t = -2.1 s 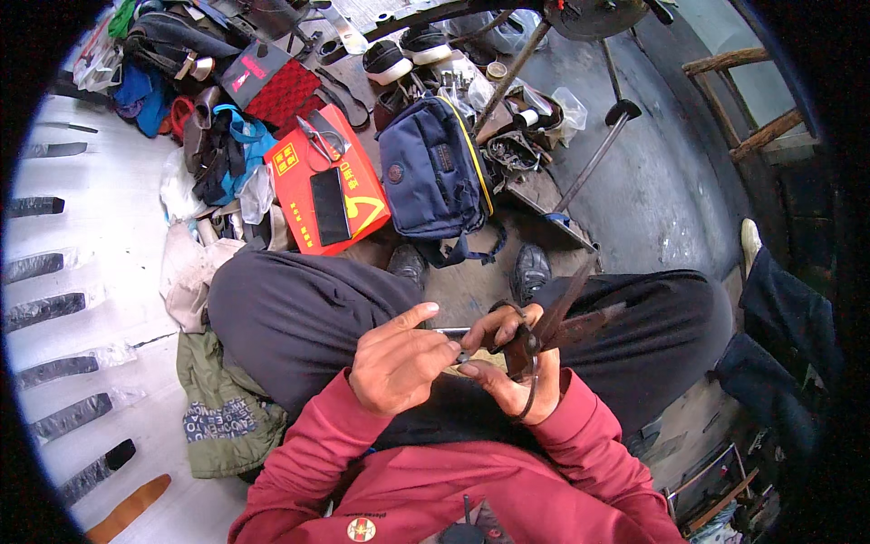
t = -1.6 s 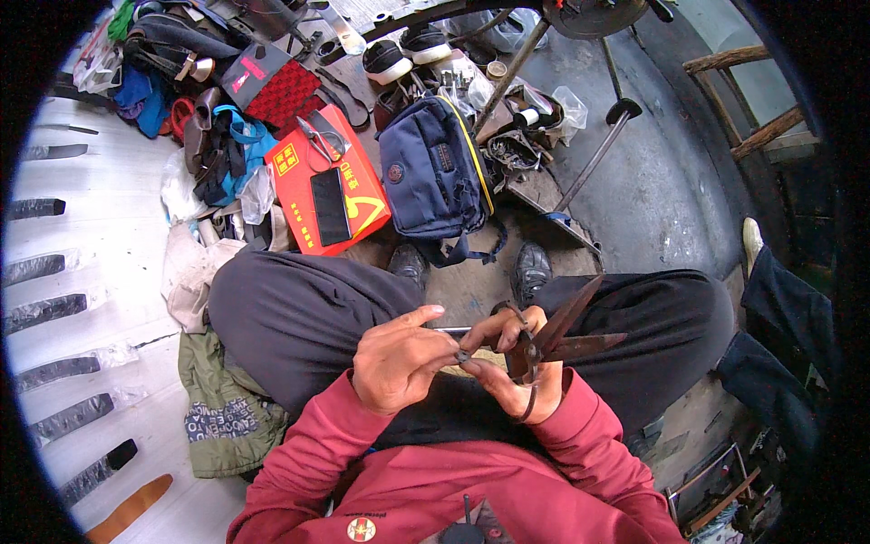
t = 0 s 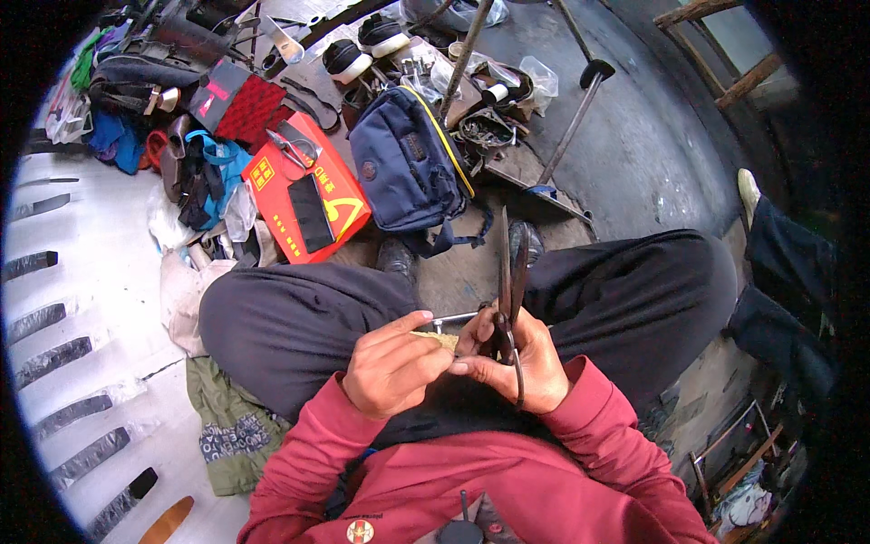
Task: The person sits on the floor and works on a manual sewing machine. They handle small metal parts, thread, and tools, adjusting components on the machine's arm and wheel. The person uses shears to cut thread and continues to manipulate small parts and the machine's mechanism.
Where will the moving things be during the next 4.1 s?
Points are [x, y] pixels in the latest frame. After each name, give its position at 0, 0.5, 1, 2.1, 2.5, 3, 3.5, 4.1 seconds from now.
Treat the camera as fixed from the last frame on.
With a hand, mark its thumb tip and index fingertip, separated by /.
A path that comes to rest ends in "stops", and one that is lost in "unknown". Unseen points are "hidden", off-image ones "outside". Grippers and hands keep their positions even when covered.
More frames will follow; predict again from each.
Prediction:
large metal shears: [507, 320] [523, 315] [527, 313] [528, 298] [526, 314] [517, 293] [526, 284] [561, 276]
small metal part: [453, 362] [458, 352] [459, 342] [453, 335] [457, 344] [461, 350] [457, 344] [439, 330]
left hand: [433, 362]/[447, 353] [452, 346]/[442, 346] [451, 339]/[443, 337] [443, 337]/[440, 340] [446, 345]/[450, 348] [455, 351]/[451, 357] [448, 347]/[444, 349] [430, 333]/[418, 334]
right hand: [455, 369]/[486, 338] [466, 357]/[488, 336] [468, 348]/[498, 327] [479, 327]/[499, 313] [467, 344]/[493, 326] [470, 348]/[493, 318] [481, 330]/[498, 316] [518, 290]/[534, 279]

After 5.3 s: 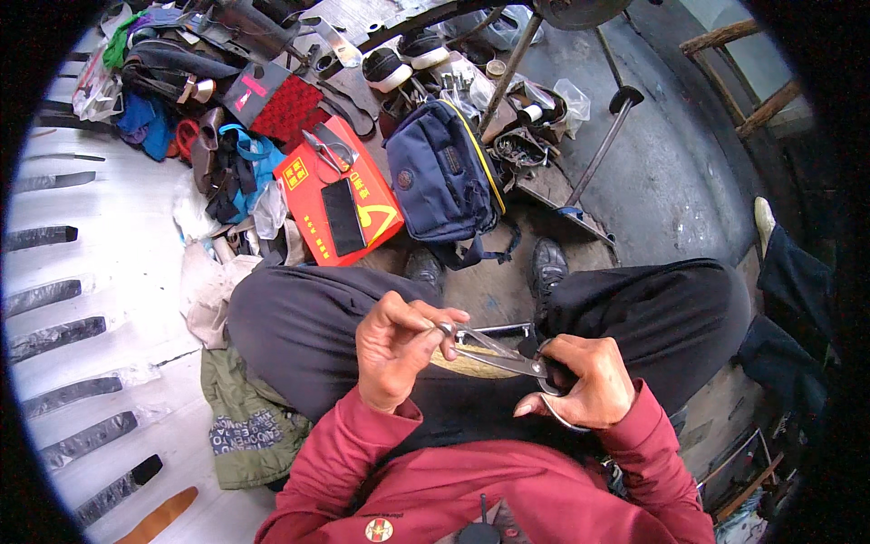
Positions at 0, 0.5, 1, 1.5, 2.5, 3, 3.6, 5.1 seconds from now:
large metal shears: [536, 367] [542, 367] [533, 360] [531, 357] [525, 144] [512, 144] stops
small metal part: [446, 329] [449, 328] [448, 329] [450, 330] [443, 313] [465, 316] [481, 318] [490, 327]
left hand: [437, 333]/[423, 327] [439, 330]/[424, 327] [443, 337]/[429, 331] [444, 335]/[428, 333] [436, 318]/[416, 314] [457, 324]/[445, 322] [469, 319]/[473, 306] [449, 309]/[457, 316]
right hand: [516, 413]/[545, 363] [524, 413]/[555, 369] [513, 401]/[553, 366] [515, 389]/[553, 360] [525, 156]/[535, 144] [481, 309]/[479, 288] [483, 325]/[484, 318] [504, 316]/[501, 301]

